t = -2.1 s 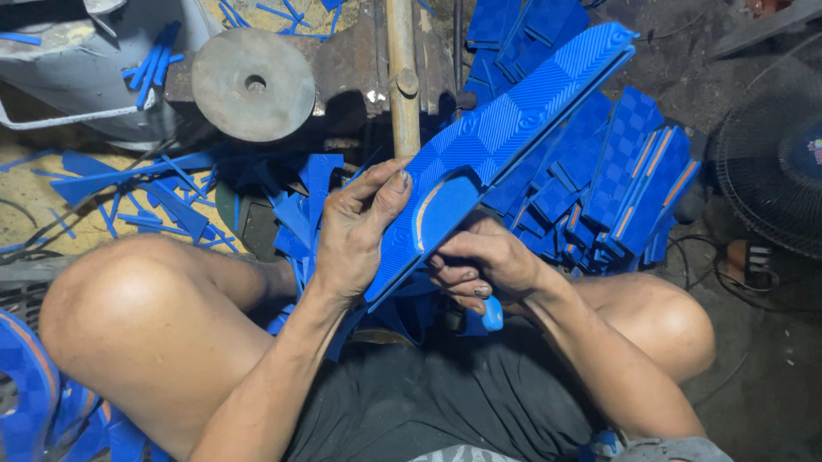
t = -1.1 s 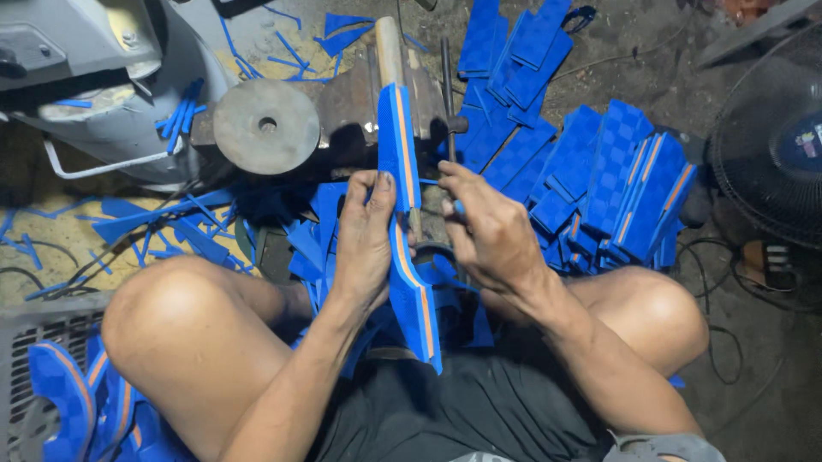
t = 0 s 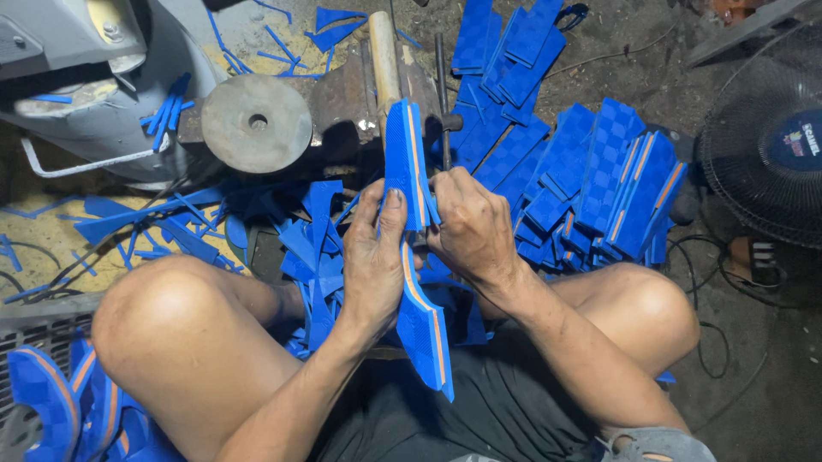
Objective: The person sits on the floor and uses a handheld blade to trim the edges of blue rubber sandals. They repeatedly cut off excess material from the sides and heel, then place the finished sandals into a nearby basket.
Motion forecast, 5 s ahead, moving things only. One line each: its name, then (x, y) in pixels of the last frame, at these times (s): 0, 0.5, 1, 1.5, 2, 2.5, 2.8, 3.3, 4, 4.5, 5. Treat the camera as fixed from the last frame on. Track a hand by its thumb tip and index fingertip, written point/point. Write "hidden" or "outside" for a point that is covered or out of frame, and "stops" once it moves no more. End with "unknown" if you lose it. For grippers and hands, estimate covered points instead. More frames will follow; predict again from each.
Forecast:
blue notched sandal sole with orange stripe: (411, 246) (426, 266) (401, 283) (293, 141) (297, 146) (319, 150) (347, 165) (378, 173) (291, 163) (398, 254) (398, 262)
blue-handled knife: (439, 216) (460, 152) (493, 129) (421, 231) (396, 257) (408, 253) (409, 217) (438, 164) (426, 255) (428, 221) (416, 223)
left hand: (397, 194)/(410, 188) (422, 218)/(430, 209) (399, 215)/(418, 220) (283, 147)/(328, 140) (279, 155)/(317, 146) (307, 167)/(344, 168) (330, 180)/(366, 179) (349, 189)/(388, 192) (240, 154)/(275, 141) (362, 173)/(383, 167) (362, 181)/(384, 172)
right hand: (425, 208)/(438, 192) (449, 163)/(462, 158) (474, 137)/(448, 130) (388, 237)/(405, 213) (405, 261)/(388, 240) (405, 255)/(397, 233) (397, 228)/(399, 212) (425, 176)/(424, 165) (388, 268)/(415, 258) (433, 228)/(419, 200) (413, 225)/(419, 205)

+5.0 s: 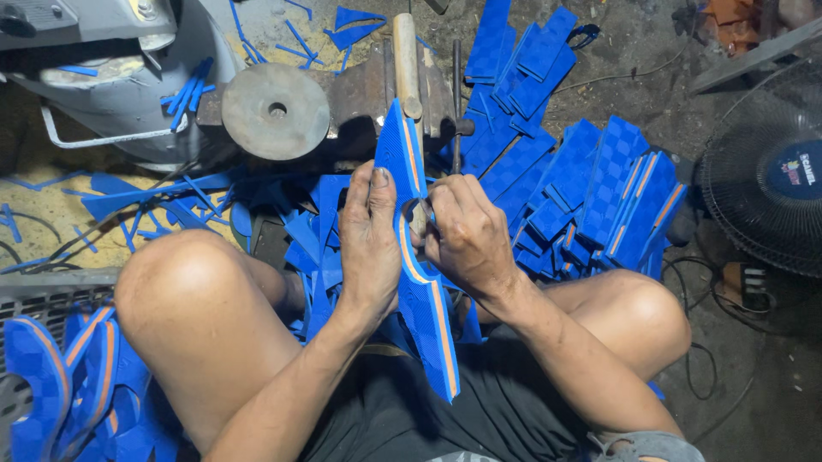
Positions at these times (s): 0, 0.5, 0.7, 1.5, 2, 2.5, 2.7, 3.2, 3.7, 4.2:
blue notched sandal sole with orange stripe: (410, 254) (412, 259) (416, 268) (386, 269) (332, 132) (348, 162) (349, 164) (355, 171) (345, 148) (336, 143)
blue-handled knife: (429, 218) (437, 214) (448, 193) (502, 148) (423, 245) (419, 226) (425, 222) (440, 207) (419, 234) (416, 246)
left hand: (381, 172)/(401, 165) (386, 178)/(407, 175) (395, 187)/(414, 184) (385, 185)/(414, 194) (326, 144)/(346, 152) (337, 159)/(359, 157) (341, 161)/(361, 160) (352, 168)/(371, 170) (325, 161)/(356, 160) (310, 158)/(351, 163)
right hand: (425, 220)/(433, 200) (434, 206)/(441, 192) (433, 196)/(447, 182) (480, 151)/(459, 141) (387, 252)/(406, 218) (422, 223)/(416, 202) (428, 210)/(427, 203) (434, 199)/(434, 184) (425, 235)/(410, 223) (428, 250)/(412, 233)

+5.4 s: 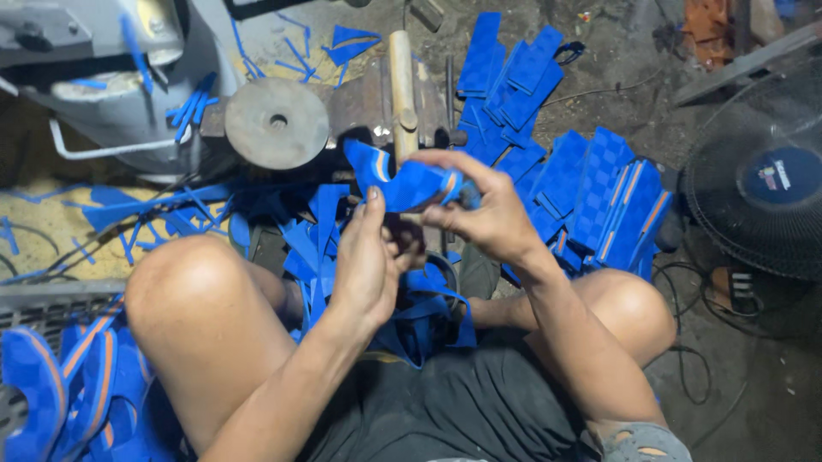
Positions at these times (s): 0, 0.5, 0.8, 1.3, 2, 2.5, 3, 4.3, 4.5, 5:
blue notched sandal sole with orange stripe: (401, 180) (414, 195) (410, 198) (412, 202) (428, 222) (469, 247) outside hidden hidden hidden
blue-handled knife: (469, 194) (476, 180) (446, 209) (437, 208) (463, 173) (481, 160) (451, 216) (465, 243) (461, 240) (475, 217)
left hand: (383, 200)/(403, 213) (405, 185)/(404, 167) (396, 185)/(399, 171) (401, 190)/(403, 180) (421, 212)/(420, 193) (443, 240)/(443, 212) (35, 392)/(43, 340) (386, 277)/(364, 272) (341, 292)/(321, 290) (324, 280)/(316, 276)
right hand: (425, 212)/(419, 156) (446, 186)/(450, 155) (449, 214)/(436, 182) (433, 208)/(441, 190) (435, 181)/(450, 171) (478, 171)/(477, 158) (435, 226)/(454, 220) (449, 254)/(466, 243) (445, 251)/(465, 243) (456, 227)/(478, 222)

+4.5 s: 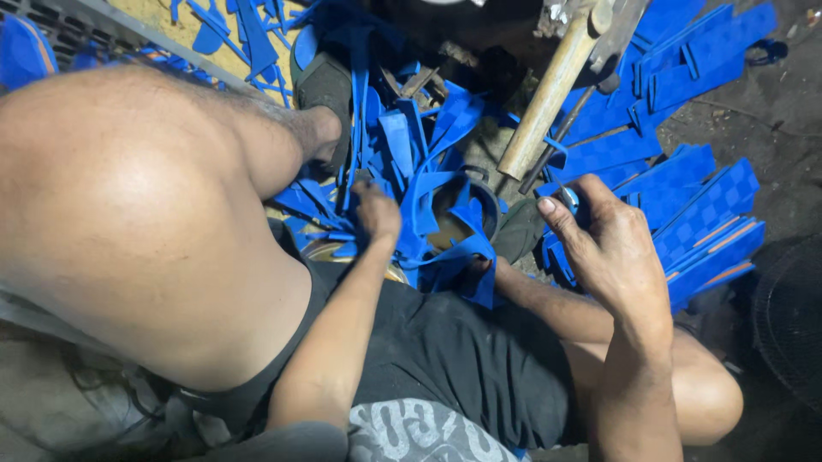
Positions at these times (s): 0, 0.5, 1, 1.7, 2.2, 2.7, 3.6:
blue-handled knife: (566, 200) (605, 184) (593, 132) (465, 33) (465, 21) (455, 33) (459, 43)
small gray sharpening stone: hidden hidden (429, 0) outside outside outside outside
left hand: (381, 180)/(360, 166) (370, 158)/(363, 149) outside outside outside outside outside
right hand: (543, 203)/(565, 206) (579, 184)/(601, 192) (581, 146)/(599, 103) (454, 54)/(469, 19) (458, 75)/(468, 10) (456, 63)/(466, 25) (479, 5)/(473, 18)

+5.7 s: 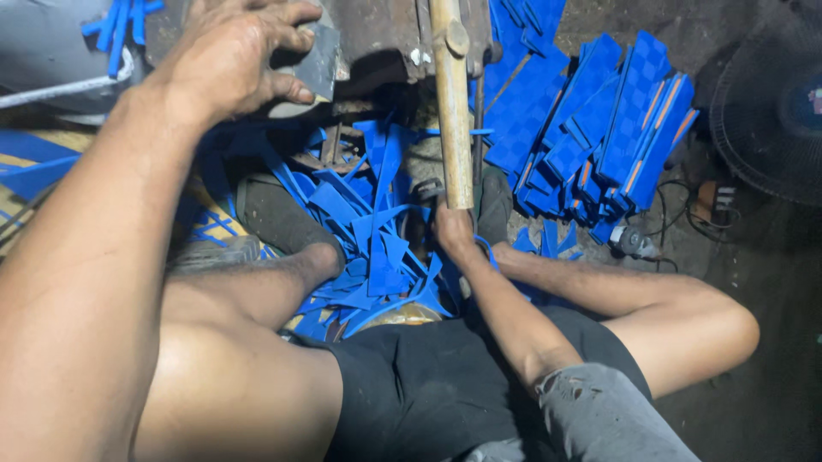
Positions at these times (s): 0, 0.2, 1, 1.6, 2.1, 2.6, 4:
blue-handled knife: hidden (444, 210) (347, 94) (350, 95) stops
right hand: (429, 212)/(434, 210) (427, 225)/(429, 219) (347, 86)/(346, 95) (341, 81)/(353, 88) (342, 86)/(354, 94) (338, 80)/(348, 86) (372, 142)/(335, 93)

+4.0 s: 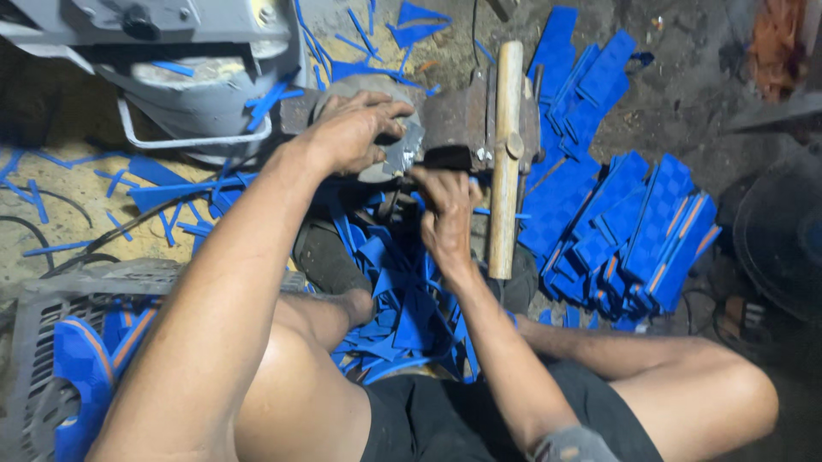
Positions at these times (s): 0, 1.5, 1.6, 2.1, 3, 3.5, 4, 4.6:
blue-handled knife: (419, 177) (420, 191) (417, 192) (414, 193) (652, 227) (728, 228) (797, 229) outside
left hand: (387, 163)/(414, 126) (386, 164)/(412, 132) (386, 166)/(411, 136) (389, 159)/(418, 118) (391, 244)/(408, 229) (359, 228)/(360, 221) (602, 218)/(600, 207) (547, 169)/(521, 156)
right hand: (431, 211)/(411, 170) (421, 172)/(418, 166) (415, 171)/(413, 168) (409, 171)/(411, 171) (643, 231)/(647, 214) (707, 231)/(715, 210) (776, 212)/(767, 220) (811, 249)/(800, 245)

